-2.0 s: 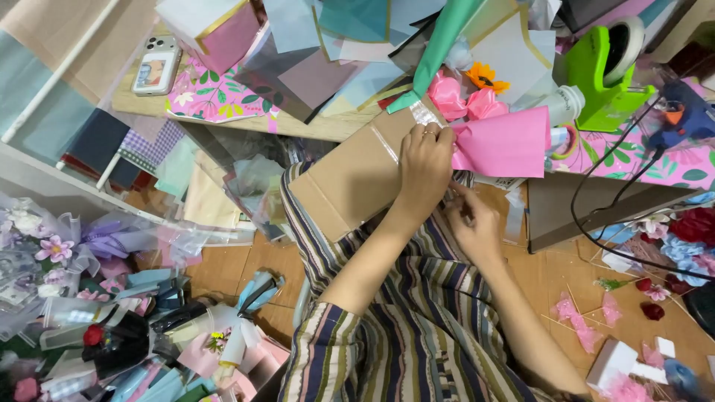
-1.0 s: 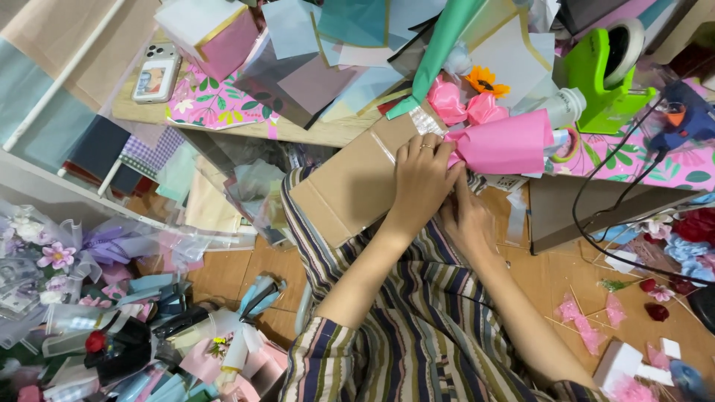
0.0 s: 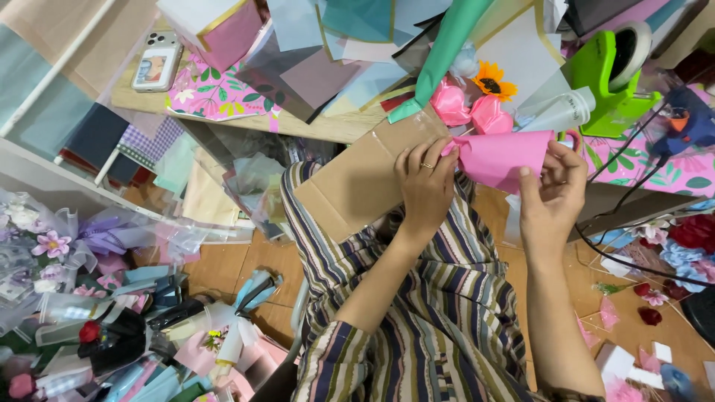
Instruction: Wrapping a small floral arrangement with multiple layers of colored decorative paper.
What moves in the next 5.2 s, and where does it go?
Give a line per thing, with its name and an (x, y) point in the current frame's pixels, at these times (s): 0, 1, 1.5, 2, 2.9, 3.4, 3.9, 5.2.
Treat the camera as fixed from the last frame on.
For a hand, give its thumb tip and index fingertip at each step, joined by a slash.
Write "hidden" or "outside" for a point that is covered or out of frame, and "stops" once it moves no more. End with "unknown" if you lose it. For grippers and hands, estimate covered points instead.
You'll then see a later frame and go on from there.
piece of clear tape: hidden hidden hidden hidden (645, 101) (601, 118) (545, 140) (448, 135)
left hand: (455, 161)/(457, 149) (461, 153)/(459, 150) (461, 154)/(456, 148) (460, 155)/(458, 149) (457, 156)/(455, 152) (458, 158)/(455, 155) (457, 154)/(453, 134) (448, 159)/(446, 128)
right hand: (524, 172)/(552, 146) (543, 149)/(544, 152) (636, 99)/(665, 76) (646, 71)/(677, 50) (654, 127)/(649, 126) (650, 142)/(671, 127) (563, 138)/(570, 147) (460, 131)/(467, 139)

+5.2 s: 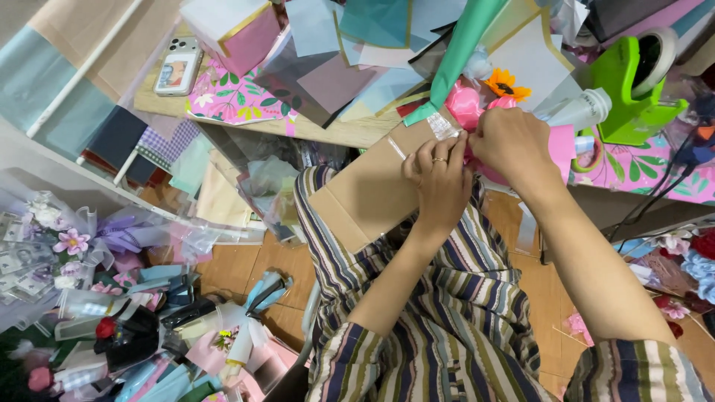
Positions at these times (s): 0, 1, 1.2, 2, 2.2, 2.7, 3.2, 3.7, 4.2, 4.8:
piece of clear tape: (467, 140) (475, 161) (475, 166) (475, 170) (476, 170) (476, 168) (478, 167) hidden hidden hidden
left hand: (466, 164)/(465, 133) (474, 150)/(465, 129) (475, 150)/(465, 128) (473, 152)/(465, 129) (472, 152)/(465, 130) (472, 153)/(466, 129) (474, 157)/(469, 131) (477, 173)/(472, 128) (485, 164)/(473, 127) (468, 172)/(468, 133)
right hand: (479, 136)/(485, 144) (482, 177)/(491, 168) (484, 175)/(494, 174) (487, 178)/(490, 176) (487, 177)/(492, 174) (484, 175)/(502, 162) (487, 169)/(504, 170) (490, 167)/(502, 171) (481, 176)/(486, 171) (480, 171)/(489, 171)

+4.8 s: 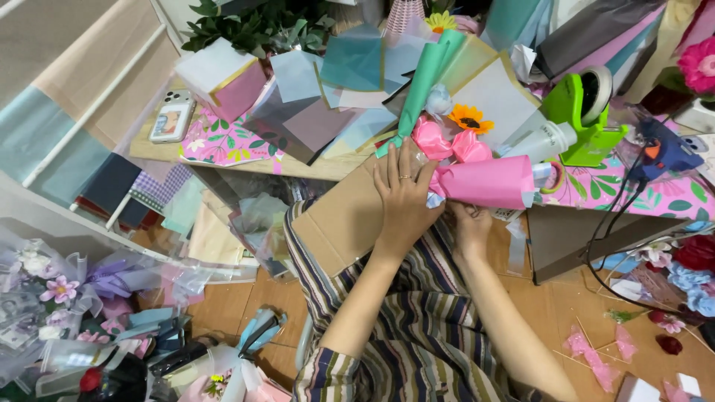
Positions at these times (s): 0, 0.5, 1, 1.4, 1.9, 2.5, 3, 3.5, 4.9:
flower bouquet with colored paper on cardboard backing: (413, 160) (409, 162) (407, 177) (368, 197) (348, 197) (360, 196) (389, 186) (419, 187) (413, 183)
white paper sheet with gold edge: hidden (484, 107) (484, 107) (484, 107) (484, 107) (463, 97) (505, 96) (432, 236) (371, 254)
left hand: (440, 198)/(435, 162) (438, 199)/(395, 169) (395, 217)/(339, 191) (354, 222)/(337, 206) (339, 217)/(320, 209) (363, 210)/(337, 206) (377, 209)/(373, 200) (411, 214)/(389, 202) (355, 227)/(377, 209)
right hand: (451, 197)/(460, 196) (430, 214)/(440, 176) (432, 229)/(449, 178) (423, 218)/(417, 183) (456, 150)/(468, 133) (455, 151)/(481, 122) (554, 131)/(553, 111) (528, 205)/(542, 177) (494, 257)/(490, 265)

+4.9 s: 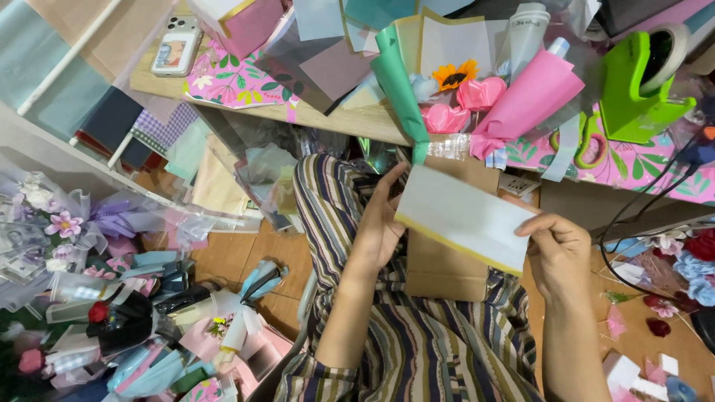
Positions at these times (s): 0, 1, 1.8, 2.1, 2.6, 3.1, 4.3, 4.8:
white paper sheet with gold edge: (464, 219) (490, 187) (506, 179) (520, 186) (503, 181) (516, 198) (537, 238) (524, 256)
left hand: (381, 184)/(404, 167) (477, 240)/(471, 227) (483, 232)/(470, 239) (481, 232)/(474, 229) (482, 237)/(471, 240) (484, 249)/(479, 238) (456, 245)/(460, 235) (461, 256)/(462, 246)
right hand: (529, 228)/(525, 236) (488, 231)/(490, 224) (481, 223)/(493, 220) (482, 236)/(488, 223) (485, 229)/(493, 225) (479, 247)/(481, 234) (518, 263)/(514, 262) (525, 247)/(516, 255)

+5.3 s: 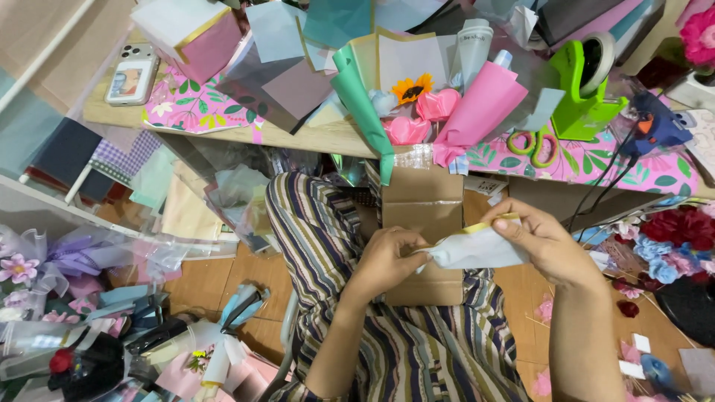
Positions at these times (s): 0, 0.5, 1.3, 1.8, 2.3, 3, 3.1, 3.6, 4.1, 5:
flower bouquet with colored paper on cardboard backing: (416, 154) (416, 154) (431, 139) (446, 158) (436, 166) (442, 161) stops
white paper sheet with gold edge: (478, 247) (415, 200) (243, 165) (350, 152) (483, 112) (477, 92) (476, 88) stops
left hand: (425, 259)/(423, 253) (374, 237)/(373, 232) (282, 210)/(267, 195) (343, 198)/(337, 192) (436, 149)/(437, 143) (438, 132)/(424, 123) (443, 130)/(427, 127) (445, 131)/(427, 128) (439, 134)/(426, 131) (443, 135)/(435, 127)
right hand: (500, 226)/(488, 223) (516, 190)/(509, 188) (462, 188)/(463, 175) (418, 204)/(422, 195) (411, 205)/(412, 199) (416, 208)/(413, 207) (414, 238)/(412, 239) (512, 108)/(526, 86) (521, 85)/(533, 68) (525, 74)/(530, 70)

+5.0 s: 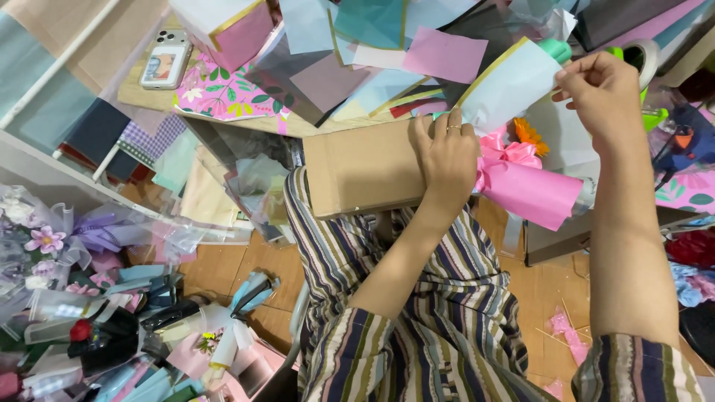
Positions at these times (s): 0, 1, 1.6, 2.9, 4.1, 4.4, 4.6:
white paper sheet with gold edge: (508, 87) (516, 92) (526, 100) (510, 96) (531, 86) (531, 88) (524, 88)
piece of clear tape: hidden hidden hidden (509, 117) (463, 117) (464, 120) (468, 123)
left hand: (472, 135)/(464, 126) (473, 136)/(471, 135) (477, 139)/(472, 139) (470, 140)/(468, 128) (452, 130)/(460, 133) stops
right hand: (561, 78)/(567, 74) (598, 78)/(598, 73) (654, 83)/(677, 70) (523, 113)/(527, 116) (470, 111)/(473, 118) (473, 112)/(472, 118) (481, 129)/(481, 123)

